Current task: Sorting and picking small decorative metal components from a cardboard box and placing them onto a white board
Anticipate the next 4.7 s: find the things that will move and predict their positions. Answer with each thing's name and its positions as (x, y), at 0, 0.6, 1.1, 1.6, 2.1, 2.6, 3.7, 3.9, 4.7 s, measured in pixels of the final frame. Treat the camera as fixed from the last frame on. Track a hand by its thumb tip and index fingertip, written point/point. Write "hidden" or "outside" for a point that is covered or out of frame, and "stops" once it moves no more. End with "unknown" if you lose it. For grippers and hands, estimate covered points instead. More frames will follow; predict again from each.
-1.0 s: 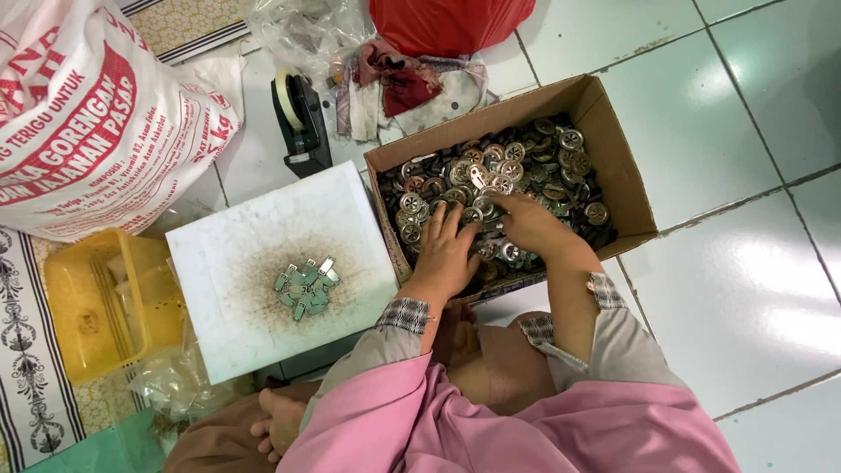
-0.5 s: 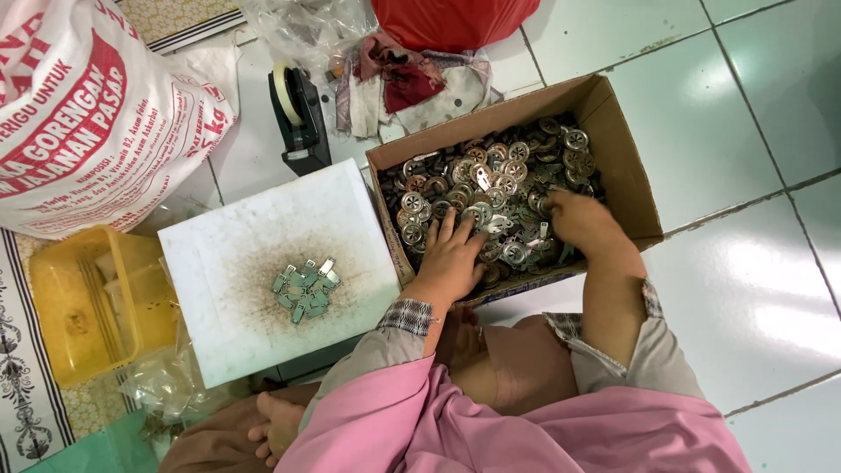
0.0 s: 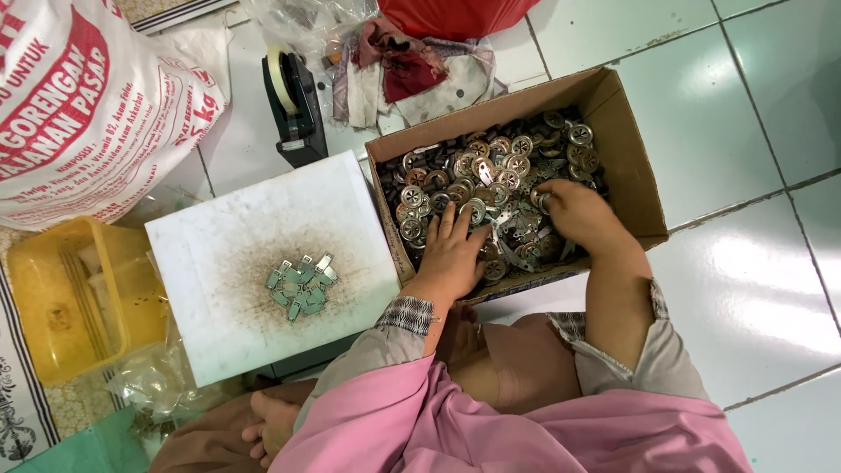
small flat metal plate: hidden hidden (526, 234) (528, 223) (530, 219) (501, 219) hidden hidden hidden
left hand: (481, 264)/(485, 231) (474, 258)/(475, 226) (484, 264)/(480, 246) (483, 269)/(486, 241) (481, 269)/(485, 239) (487, 244)/(487, 222) (482, 246)/(476, 242) (481, 248)/(477, 243) (474, 262)/(475, 270)
right hand: (551, 201)/(539, 189) (549, 204)/(539, 190) (546, 220)/(532, 218) (526, 226)/(538, 201) (531, 229)/(538, 222) (506, 228)/(505, 227) (545, 222)/(547, 215) (551, 227)/(554, 220) (521, 222)/(518, 219)

